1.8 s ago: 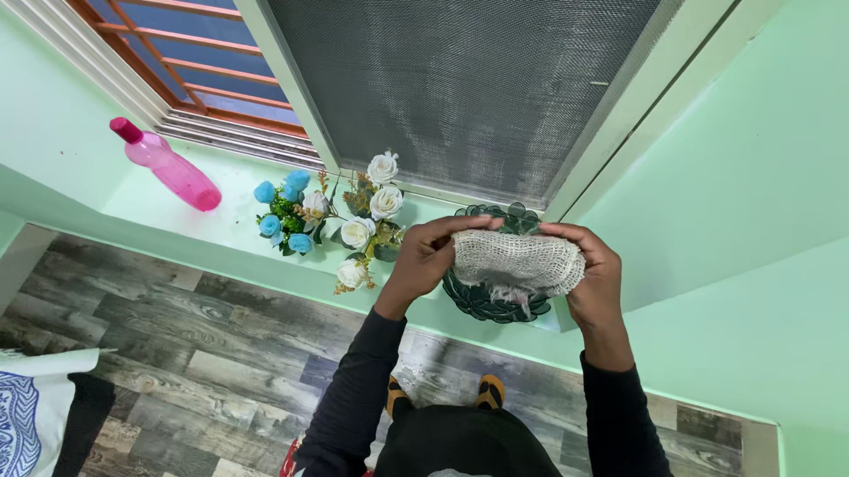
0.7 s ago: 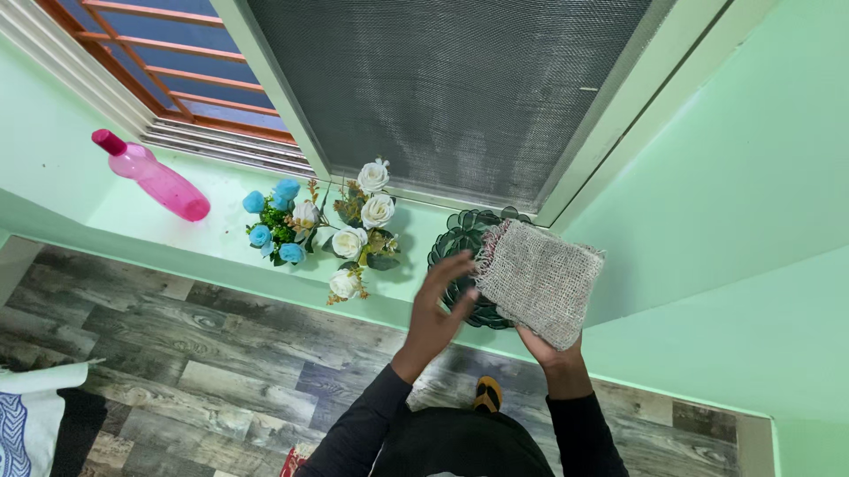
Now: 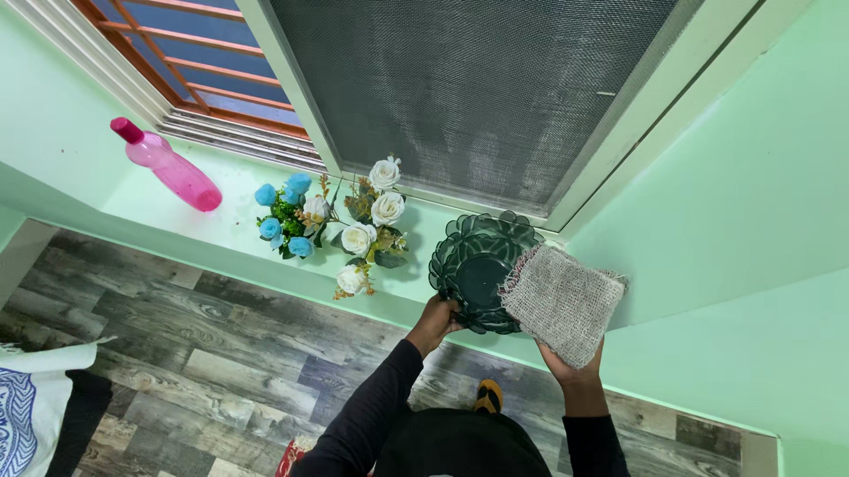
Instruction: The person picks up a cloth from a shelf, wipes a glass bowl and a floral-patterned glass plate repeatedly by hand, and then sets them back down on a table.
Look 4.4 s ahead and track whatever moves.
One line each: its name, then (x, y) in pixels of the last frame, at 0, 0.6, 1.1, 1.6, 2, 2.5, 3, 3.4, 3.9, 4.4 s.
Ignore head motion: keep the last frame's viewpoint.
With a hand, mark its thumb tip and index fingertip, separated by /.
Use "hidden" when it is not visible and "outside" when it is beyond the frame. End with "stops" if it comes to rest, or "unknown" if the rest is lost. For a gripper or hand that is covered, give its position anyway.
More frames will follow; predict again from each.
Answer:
beige woven cloth: (562, 302) (554, 298) (550, 299) (518, 268) (511, 267) (460, 356) (474, 393) (444, 454) (434, 429) (398, 449)
smoky green floral glass bowl: (487, 272) (486, 249) (482, 251) (512, 271) (501, 289) outside hidden outside hidden outside
left hand: (459, 304)/(464, 293) (463, 294)/(469, 292) (441, 279)/(437, 282) (474, 322)/(466, 283) (442, 300)/(425, 250) (416, 326)/(456, 309) (445, 431)/(448, 363) (413, 438)/(435, 388) (385, 472)/(415, 404) (379, 441)/(390, 395)
right hand: (593, 309)/(567, 291) (584, 301)/(558, 285) (579, 302)/(555, 290) (552, 254)/(527, 238) (542, 268)/(517, 254) (468, 384)/(447, 331) (507, 417)/(465, 396) (476, 462)/(443, 429) (471, 430)/(432, 428) (429, 450)/(391, 438)

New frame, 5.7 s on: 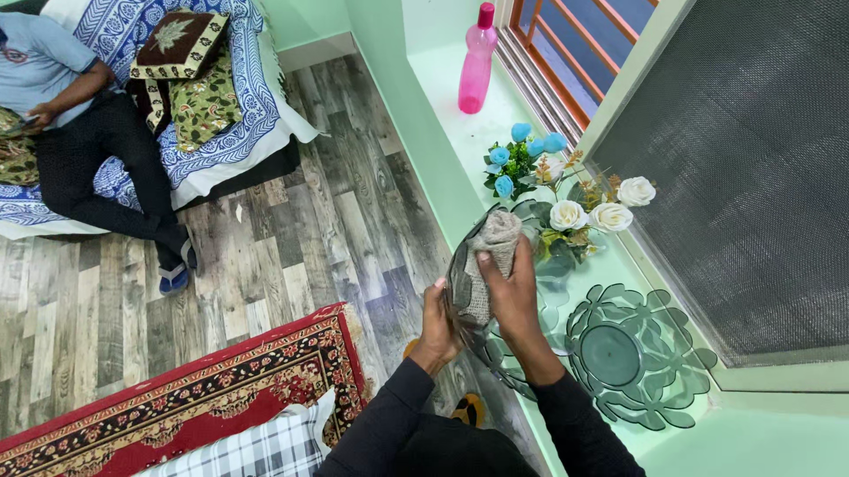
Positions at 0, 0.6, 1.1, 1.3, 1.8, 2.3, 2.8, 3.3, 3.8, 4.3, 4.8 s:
beige woven cloth: (491, 258) (469, 283) (446, 357) (456, 337) (427, 467) outside outside outside outside outside outside
smoky green floral glass bowl: (501, 302) (493, 307) (481, 329) (462, 358) (471, 422) outside outside outside outside outside outside
left hand: (436, 278)/(471, 272) (425, 293)/(465, 286) (408, 323)/(455, 318) (393, 359)/(440, 335) (389, 446)/(438, 405) outside outside outside outside outside outside
right hand: (482, 254)/(494, 233) (470, 276)/(480, 241) (449, 370)/(435, 331) (462, 357)/(458, 322) (427, 470)/(417, 415) outside outside outside outside outside outside

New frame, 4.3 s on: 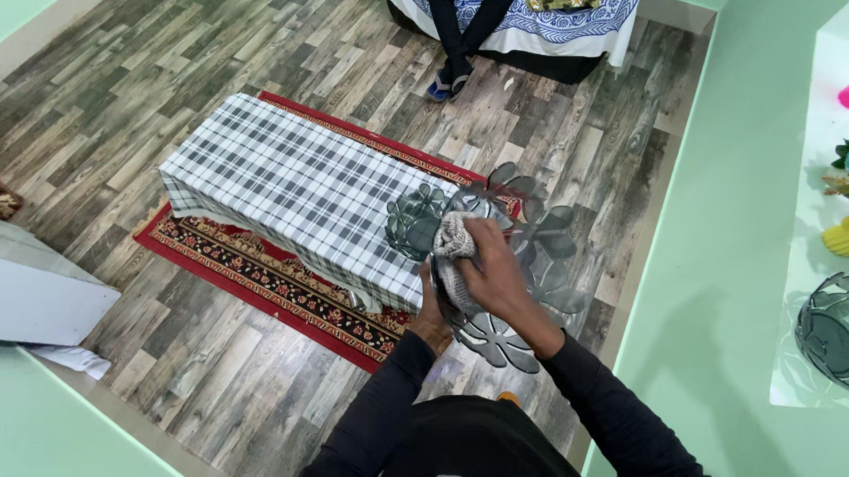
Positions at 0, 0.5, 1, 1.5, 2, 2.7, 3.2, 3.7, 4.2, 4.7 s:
beige woven cloth: (455, 252) (471, 246) (446, 328) (447, 254) (431, 252) (441, 316) (442, 320) (504, 266) (486, 291) (475, 235)
smoky green floral glass bowl: (499, 269) (459, 267) (444, 251) (470, 264) (466, 270) (457, 266) (451, 265) (422, 260) (419, 266) (427, 204)
left hand: (427, 259)/(466, 250) (398, 254)/(448, 226) (374, 260)/(418, 218) (397, 282)/(438, 242) (398, 279)/(443, 253) (393, 276)/(443, 260) (395, 273)/(441, 248) (362, 261)/(409, 224) (367, 260)/(376, 251) (388, 220)/(390, 221)
right hand: (463, 263)/(460, 225) (495, 271)/(467, 249) (459, 334)/(427, 299) (447, 260)/(446, 224) (439, 277)/(438, 240) (458, 310)/(427, 281) (444, 314)/(430, 283) (496, 254)/(519, 233) (480, 282)/(490, 276) (470, 223)/(480, 222)

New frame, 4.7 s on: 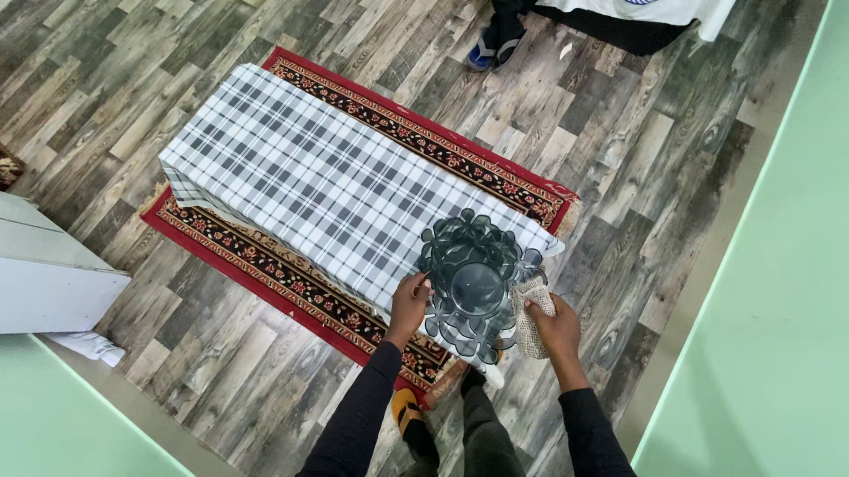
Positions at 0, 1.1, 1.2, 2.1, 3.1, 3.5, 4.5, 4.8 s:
beige woven cloth: (532, 315) (501, 281) (497, 282) (506, 281) (483, 425) (521, 339) (524, 276) (539, 305)
smoky green floral glass bowl: (482, 289) (466, 242) (463, 243) (464, 245) (451, 297) (475, 266) (472, 249) (465, 269)
left hand: (427, 280)/(428, 276) (435, 250)/(417, 229) (437, 254)/(418, 232) (431, 261)/(406, 246) (468, 402)/(471, 376) (464, 303)/(462, 290) (448, 274)/(427, 259) (451, 299)/(438, 285)
right hand: (529, 303)/(538, 297) (499, 275)/(511, 267) (498, 277)/(509, 270) (506, 272)/(512, 268) (485, 413)/(485, 389) (516, 326)/(523, 313) (518, 264)/(523, 255) (536, 288)/(542, 282)

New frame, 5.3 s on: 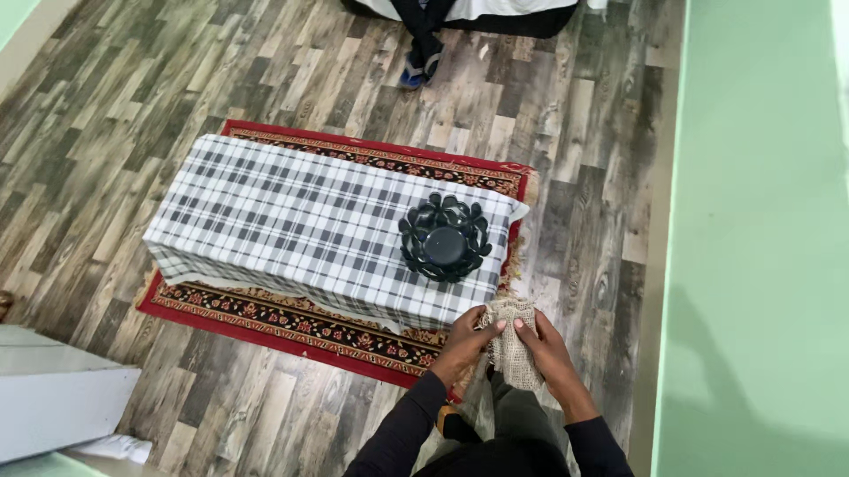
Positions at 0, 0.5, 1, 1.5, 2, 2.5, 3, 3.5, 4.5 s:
beige woven cloth: (512, 339) (635, 334) (818, 347) outside outside outside outside outside outside
left hand: (504, 318)/(499, 306) (641, 314)/(628, 304) (817, 318)/(803, 300) outside outside outside outside outside outside
right hand: (520, 319)/(521, 307) (632, 342)/(634, 321) outside/(847, 329) outside outside outside outside outside outside

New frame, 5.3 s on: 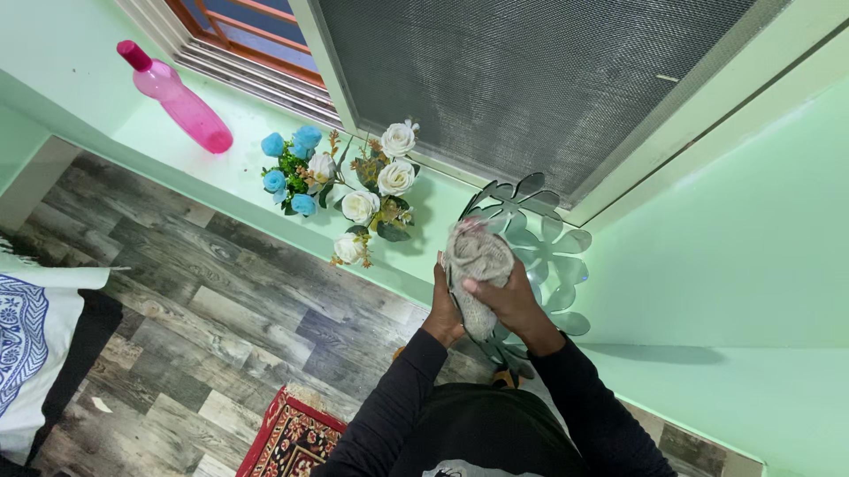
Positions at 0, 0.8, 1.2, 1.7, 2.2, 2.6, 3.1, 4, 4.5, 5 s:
beige woven cloth: (476, 272) (466, 259) (475, 243) (445, 292) (461, 257) (493, 278) (479, 308) (496, 232) (468, 321) (474, 252)
smoky green floral glass bowl: (515, 269) (509, 265) (497, 285) (479, 261) (492, 256) (476, 254) (477, 245) (495, 266) (494, 263) (503, 259)
left hand: (441, 259)/(477, 248) (440, 259)/(474, 248) (427, 262)/(466, 256) (404, 255)/(452, 231) (421, 248)/(452, 234) (398, 242)/(442, 212) (403, 238)/(446, 203) (421, 257)/(457, 240) stops
right hand: (475, 269)/(477, 234) (468, 267)/(483, 223) (494, 274)/(463, 248) (454, 311)/(438, 270) (459, 265)/(460, 222) (513, 299)/(477, 280) (482, 319)/(464, 293) (499, 223)/(486, 214) (468, 334)/(451, 275) (478, 263)/(485, 221)

